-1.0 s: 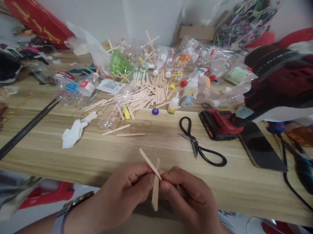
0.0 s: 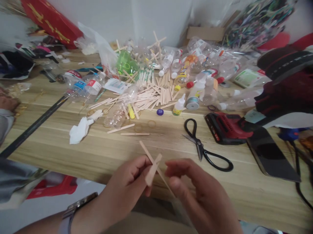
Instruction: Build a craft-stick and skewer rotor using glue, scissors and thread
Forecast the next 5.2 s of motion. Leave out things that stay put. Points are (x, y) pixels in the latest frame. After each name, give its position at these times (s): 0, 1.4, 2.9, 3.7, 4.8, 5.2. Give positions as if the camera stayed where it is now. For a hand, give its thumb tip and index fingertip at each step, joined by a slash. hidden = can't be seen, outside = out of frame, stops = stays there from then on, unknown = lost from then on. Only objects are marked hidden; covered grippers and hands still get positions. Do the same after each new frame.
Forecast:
craft-stick cross rotor on a skewer: (155, 166) (158, 167) (154, 182) (155, 184) (149, 162) (148, 157)
left hand: (159, 168)/(154, 183) (156, 167)/(154, 186) (158, 179)/(151, 199) (156, 182)/(160, 197) (150, 162)/(150, 173) (149, 159)/(150, 169)
right hand: (169, 175)/(165, 167) (163, 172)/(157, 173) (155, 183)/(149, 178) (161, 178)/(146, 171) (155, 168)/(145, 164) (154, 167)/(146, 164)

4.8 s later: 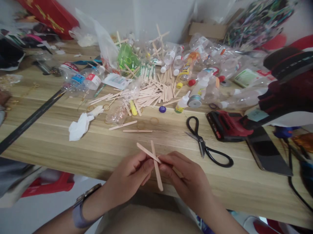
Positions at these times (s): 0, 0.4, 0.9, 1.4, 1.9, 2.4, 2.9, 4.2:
craft-stick cross rotor on a skewer: (155, 159) (154, 154) (150, 149) (150, 150) (148, 153) (153, 148) (157, 136) (143, 127)
black scissors: (201, 141) (201, 141) (201, 141) (201, 141) (201, 141) (201, 141) (201, 141) (198, 151)
left hand: (156, 159)/(156, 170) (155, 156)/(155, 166) (153, 150)/(151, 159) (151, 152)/(151, 163) (148, 155)/(149, 166) (154, 148)/(158, 159) (157, 136)/(159, 147) (146, 123)/(144, 135)
right hand: (162, 165)/(152, 161) (161, 164)/(152, 161) (175, 162)/(166, 162) (169, 167)/(163, 165) (165, 167)/(159, 164) (159, 154)/(151, 153) (164, 142)/(154, 140) (198, 162)/(195, 140)

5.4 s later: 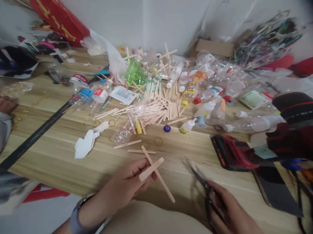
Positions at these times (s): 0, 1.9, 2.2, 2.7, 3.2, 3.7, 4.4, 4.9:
craft-stick cross rotor on a skewer: (154, 167) (167, 174) (164, 167) (168, 170) (169, 172) stops
black scissors: (205, 185) (192, 164) (195, 176) (177, 179) (177, 179) (177, 178) (177, 179) (177, 181)
left hand: (160, 167)/(155, 180) (174, 176)/(164, 192) (172, 168)/(165, 185) (175, 172)/(175, 183) (173, 175)/(179, 184) (175, 171)/(178, 183) (179, 173)/(179, 187) (181, 174)/(179, 188)
right hand: (208, 199)/(204, 182) (181, 170)/(179, 158) (181, 180)/(186, 166) (181, 195)/(170, 174) (179, 197)/(168, 174) (175, 192)/(169, 175) (178, 189)/(170, 180) (179, 190)/(171, 182)

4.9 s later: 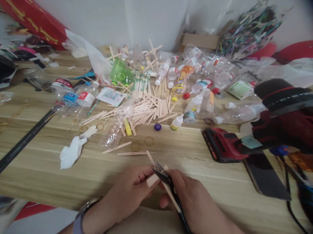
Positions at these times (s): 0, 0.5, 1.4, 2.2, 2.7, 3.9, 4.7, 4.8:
black scissors: (168, 181) (167, 181) (168, 184) (167, 182) (179, 180) (172, 183) (182, 177) (185, 172)
left hand: (167, 174)/(168, 189) (167, 176)/(169, 193) (165, 177)/(165, 196) (166, 179)/(164, 196) (161, 173)/(160, 188) (165, 180)/(172, 194) (163, 176)/(163, 191) (160, 174)/(160, 191)
right hand: (170, 190)/(162, 182) (170, 193)/(160, 181) (169, 192)/(161, 183) (172, 193)/(162, 187) (177, 188)/(170, 181) (173, 186)/(162, 181) (174, 176)/(176, 185) (176, 174)/(179, 175)

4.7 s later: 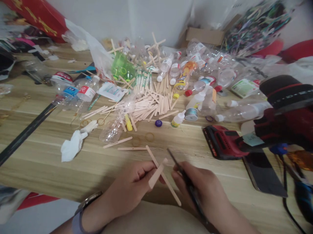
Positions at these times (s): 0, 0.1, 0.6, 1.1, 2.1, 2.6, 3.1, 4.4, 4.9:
craft-stick cross rotor on a skewer: (160, 170) (159, 168) (153, 164) (154, 166) (155, 162) (150, 161) (154, 175) (151, 162) (148, 163)
black scissors: (182, 172) (186, 167) (177, 181) (168, 178) (172, 175) (187, 150) stops
left hand: (163, 171)/(163, 185) (161, 168)/(160, 184) (147, 168)/(154, 176) (145, 168)/(159, 170) (147, 165)/(154, 175) (147, 160)/(146, 178) (157, 176)/(163, 183) (145, 163)/(149, 169) unknown
right hand: (174, 171)/(176, 180) (176, 168)/(178, 170) (172, 191)/(169, 189) (169, 189)/(160, 182) (174, 176)/(172, 185) (192, 157)/(189, 146) (160, 170)/(146, 166) (159, 166)/(146, 161) (169, 160)/(164, 154)

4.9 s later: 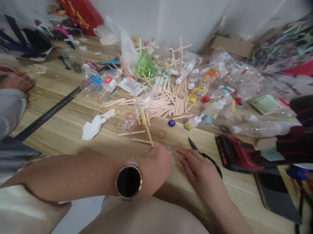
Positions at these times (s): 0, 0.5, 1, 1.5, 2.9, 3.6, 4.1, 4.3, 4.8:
right hand: (181, 157)/(176, 152) (179, 163)/(175, 166) (159, 168)/(162, 156) (161, 166)/(158, 155) (165, 165)/(158, 159) (169, 169)/(160, 166) (170, 169)/(161, 169) (166, 166)/(160, 166) (165, 168)/(162, 162)

